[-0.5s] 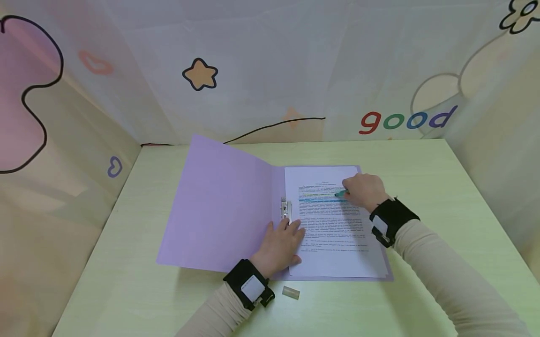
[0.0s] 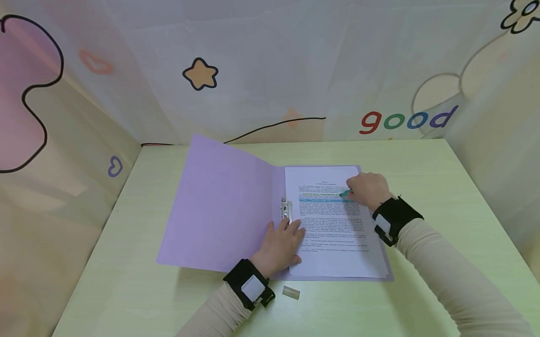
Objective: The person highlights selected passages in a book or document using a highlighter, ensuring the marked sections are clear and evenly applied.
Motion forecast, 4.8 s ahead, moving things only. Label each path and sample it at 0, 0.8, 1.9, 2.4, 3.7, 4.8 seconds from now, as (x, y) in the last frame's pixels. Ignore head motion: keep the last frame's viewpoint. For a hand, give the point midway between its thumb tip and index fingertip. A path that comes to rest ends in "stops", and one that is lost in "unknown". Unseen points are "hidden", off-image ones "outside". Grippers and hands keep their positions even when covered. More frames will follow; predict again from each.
teal highlighter: (346, 194) (354, 193) (362, 193) (355, 189) (307, 194) (305, 195)
right hand: (351, 192) (359, 192) (367, 192) (360, 187) (312, 192) (310, 191)

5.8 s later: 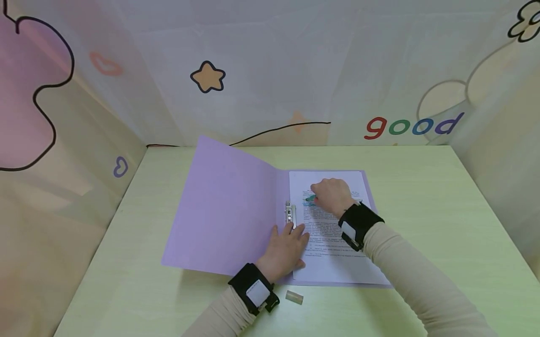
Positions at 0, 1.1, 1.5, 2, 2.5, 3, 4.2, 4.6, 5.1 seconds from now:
teal highlighter: (312, 198) (320, 199) (324, 198) (328, 198) (333, 199) (338, 199) (353, 199) (358, 200) (365, 200)
right hand: (317, 195) (325, 196) (328, 196) (333, 197) (337, 197) (342, 197) (357, 198) (362, 199) (369, 199)

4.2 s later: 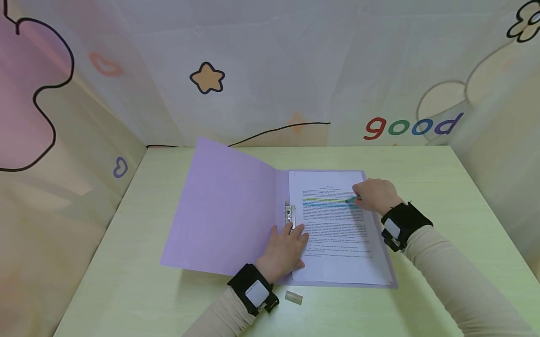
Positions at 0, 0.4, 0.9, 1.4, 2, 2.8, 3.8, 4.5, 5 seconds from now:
teal highlighter: (353, 199) (358, 200) (365, 200) (368, 200) (366, 197) (352, 199) (366, 206) stops
left hand: (308, 245) (308, 245) (307, 245) (307, 245) (308, 245) (308, 245) (352, 269) stops
right hand: (357, 199) (362, 200) (369, 200) (371, 200) (369, 197) (356, 200) (366, 208) stops

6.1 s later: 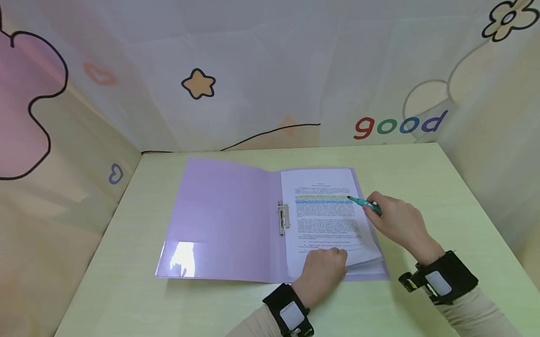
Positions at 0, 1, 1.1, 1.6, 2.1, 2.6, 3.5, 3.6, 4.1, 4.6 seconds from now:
teal highlighter: (364, 203) (370, 199) (371, 198) (374, 195) (370, 194) (368, 195) (359, 197) (356, 197) (344, 199) (333, 201)
printed page with yellow and blue highlights: (326, 220) (323, 218) (321, 216) (303, 213) (266, 208) (278, 214) (277, 211) (277, 210) (259, 212) (256, 215)
left hand: (341, 257) (332, 241) (327, 234) (283, 218) (244, 229) (236, 239) (321, 250) (319, 251) (308, 246) (305, 239)
right hand: (364, 205) (370, 202) (371, 202) (374, 199) (371, 198) (369, 199) (360, 199) (357, 199) (347, 202) (336, 203)

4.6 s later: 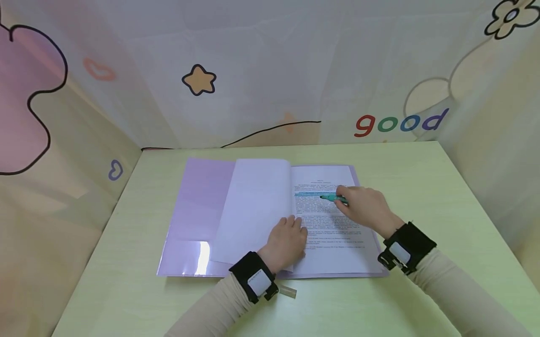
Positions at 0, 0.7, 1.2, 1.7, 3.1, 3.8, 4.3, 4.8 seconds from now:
teal highlighter: (333, 198) (323, 198) (319, 199) (316, 200) (304, 200) stops
right hand: (337, 200) (326, 198) (323, 198) (321, 199) (309, 198) stops

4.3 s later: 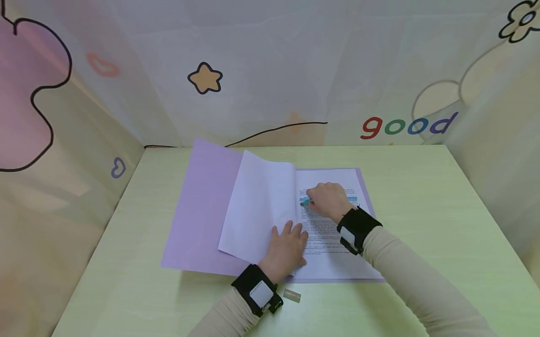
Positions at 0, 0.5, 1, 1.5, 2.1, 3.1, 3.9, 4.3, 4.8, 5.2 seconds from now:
teal highlighter: (307, 202) (310, 202) (315, 202) (321, 202) (328, 202) (339, 202) (349, 202) (355, 202) (362, 202) (365, 203)
right hand: (313, 200) (316, 199) (321, 200) (327, 200) (333, 199) (344, 200) (353, 200) (361, 201) (366, 202) (369, 202)

